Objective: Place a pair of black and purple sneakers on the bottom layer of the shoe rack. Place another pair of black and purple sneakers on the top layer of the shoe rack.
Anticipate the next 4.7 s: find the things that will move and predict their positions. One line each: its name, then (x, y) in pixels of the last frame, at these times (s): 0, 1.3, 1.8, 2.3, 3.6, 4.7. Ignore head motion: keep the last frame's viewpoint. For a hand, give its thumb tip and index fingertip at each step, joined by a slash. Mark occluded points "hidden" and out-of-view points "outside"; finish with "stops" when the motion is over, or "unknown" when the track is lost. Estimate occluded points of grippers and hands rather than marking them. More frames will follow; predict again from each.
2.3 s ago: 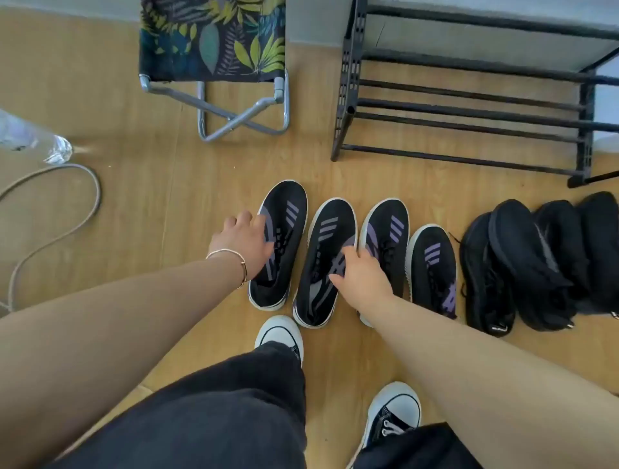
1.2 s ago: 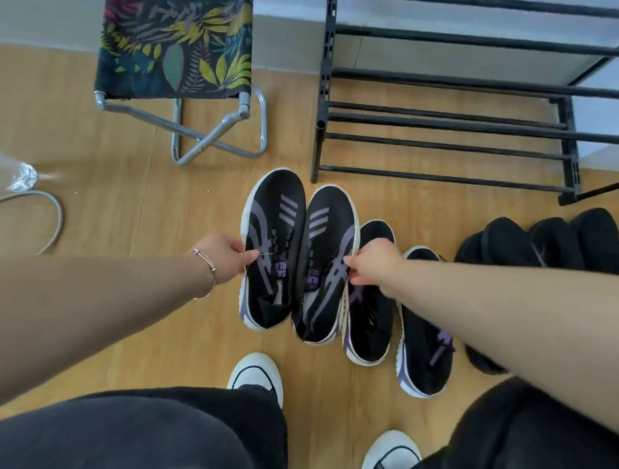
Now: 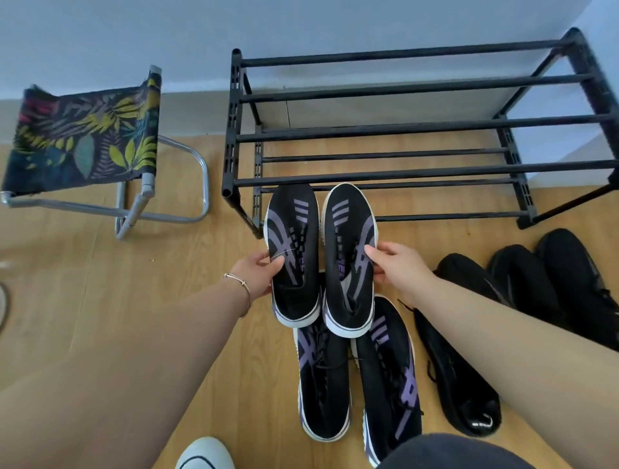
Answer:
black and purple sneaker: (293, 253) (292, 241) (289, 193) (288, 192) (285, 164) (285, 164)
black and purple sneaker: (348, 257) (345, 251) (340, 194) (340, 195) (341, 158) (341, 158)
black and purple sneaker: (323, 375) (323, 375) (323, 375) (323, 375) (323, 375) (328, 355)
left hand: (282, 258)/(275, 252) (286, 278)/(277, 279) (289, 222)/(276, 225) (289, 232)/(270, 231) (307, 239)/(287, 213) (327, 352)/(294, 328)
right hand: (365, 249)/(367, 249) (351, 288)/(362, 283) (349, 224)/(357, 224) (340, 244)/(356, 228) (339, 239)/(352, 200) (386, 387)/(415, 351)

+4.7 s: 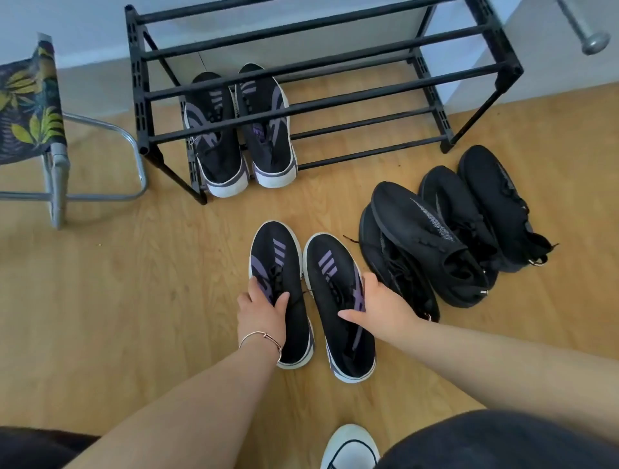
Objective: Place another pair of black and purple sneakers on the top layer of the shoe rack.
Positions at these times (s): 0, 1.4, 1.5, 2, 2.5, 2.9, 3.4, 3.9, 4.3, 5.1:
black and purple sneaker: (280, 290) (237, 192) (223, 175) (160, 62) (164, 79) (151, 64) (164, 76) (165, 63) (168, 55) (169, 60)
black and purple sneaker: (339, 305) (328, 208) (321, 192) (261, 86) (257, 92) (249, 81) (246, 71) (236, 48) (235, 31) (238, 39)
left hand: (283, 291)/(251, 279) (224, 201)/(201, 192) (210, 185)/(189, 176) (152, 72)/(148, 77) (155, 86)/(156, 89) (160, 76)/(161, 94) (211, 146)/(154, 116) (188, 121)/(146, 90) (184, 102)/(147, 78) (205, 87)/(145, 16)
right hand: (339, 309)/(363, 276) (343, 207)/(350, 196) (337, 191)/(343, 181) (281, 75)/(290, 85) (271, 63)/(284, 89) (256, 68)/(273, 83) (256, 167)/(274, 87) (244, 123)/(255, 66) (231, 102)/(246, 54) (267, 104)/(257, 27)

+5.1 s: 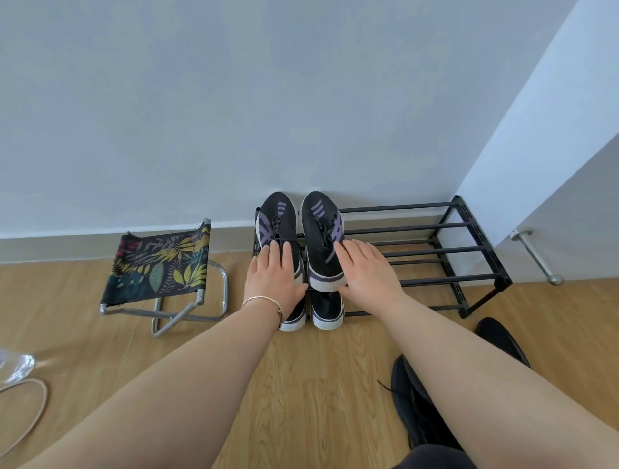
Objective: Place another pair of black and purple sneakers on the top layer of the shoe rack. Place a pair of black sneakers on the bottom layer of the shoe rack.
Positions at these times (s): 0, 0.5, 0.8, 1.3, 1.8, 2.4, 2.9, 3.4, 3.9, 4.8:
black sneaker: (411, 406) (411, 406) (411, 406) (411, 406) (418, 437) (421, 433) (405, 402) (403, 364) (385, 330) (376, 316)
black sneaker: (430, 401) (430, 401) (430, 401) (430, 401) (444, 399) (448, 400) (449, 391) (465, 374) (462, 349) (420, 316)
left hand: (307, 277)/(283, 237) (369, 299)/(351, 257) (412, 336)/(395, 293) (410, 393)/(382, 371) (421, 415)/(395, 423) (421, 428)/(411, 448) (409, 404)/(392, 414) (396, 364)/(389, 373) (379, 330)/(377, 340) (373, 321)/(364, 318)
right hand: (340, 288)/(341, 247) (401, 315)/(406, 276) (456, 352)/(467, 316) (465, 398)/(479, 379) (461, 399)/(470, 397) (463, 397)/(472, 399) (466, 390)/(470, 398) (480, 366)/(500, 392) (471, 345)/(494, 367) (432, 317)/(434, 325)

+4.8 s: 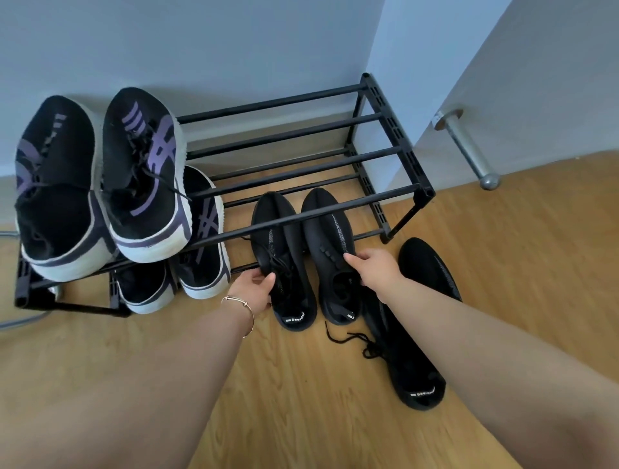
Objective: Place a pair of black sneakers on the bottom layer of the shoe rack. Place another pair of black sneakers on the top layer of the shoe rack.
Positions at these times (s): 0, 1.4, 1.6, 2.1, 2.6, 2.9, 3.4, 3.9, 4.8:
black sneaker: (283, 261) (284, 244) (280, 218) (275, 206) stops
black sneaker: (332, 254) (330, 236) (327, 211) (325, 194) (323, 196) (339, 204) stops
black sneaker: (404, 353) (404, 353) (404, 353) (404, 353) (404, 353) (404, 353) (404, 353) (404, 353) (428, 336)
black sneaker: (428, 271) (428, 271) (428, 271) (428, 271) (428, 271) (428, 271) (428, 271) (428, 271) (432, 305)
left hand: (272, 272)/(265, 268) (294, 284)/(279, 285) (285, 254)/(272, 258) (282, 242)/(271, 248) (283, 243)/(272, 254) (291, 254)/(261, 229) (337, 291)/(324, 245) (385, 316)/(359, 271) (387, 326)/(366, 335)
right hand: (344, 254)/(349, 262) (346, 269)/(361, 265) (339, 243)/(354, 241) (335, 227)/(349, 222) (334, 232)/(349, 225) (341, 250)/(353, 234) (412, 300)/(427, 273) (459, 314)/(478, 297) (448, 313)/(451, 315)

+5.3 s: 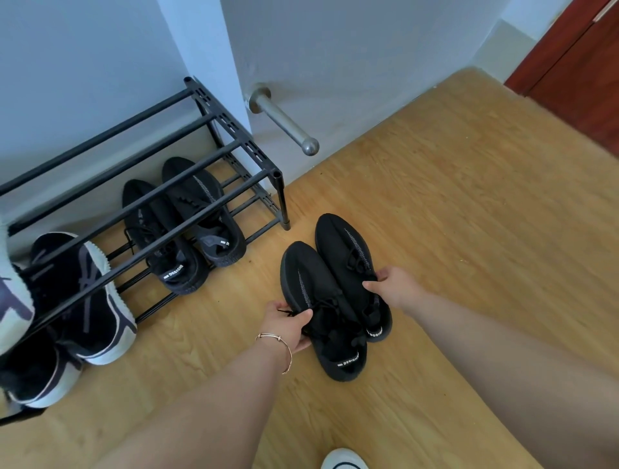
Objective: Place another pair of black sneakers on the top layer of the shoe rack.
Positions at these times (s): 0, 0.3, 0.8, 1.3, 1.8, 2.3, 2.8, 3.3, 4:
black sneaker: (323, 310) (307, 322) (241, 324) (141, 274) (126, 225) (87, 224) (87, 225) (52, 186) (39, 184)
black sneaker: (353, 274) (349, 292) (303, 309) (210, 242) (182, 179) (164, 179) (169, 175) (142, 144) (132, 144)
left hand: (310, 315)/(292, 306) (290, 326)/(276, 312) (232, 323)/(222, 304) (145, 278)/(130, 260) (108, 226)/(100, 224) (176, 263)/(98, 237) (193, 271)/(100, 239) (155, 244)/(71, 202) (147, 231)/(68, 193)
right hand: (368, 280)/(377, 283) (363, 299)/(373, 292) (327, 317)/(342, 301) (248, 252)/(264, 239) (210, 173)/(228, 166) (230, 211)/(231, 181) (225, 245)/(232, 175) (197, 216)/(195, 157) (185, 214)/(189, 154)

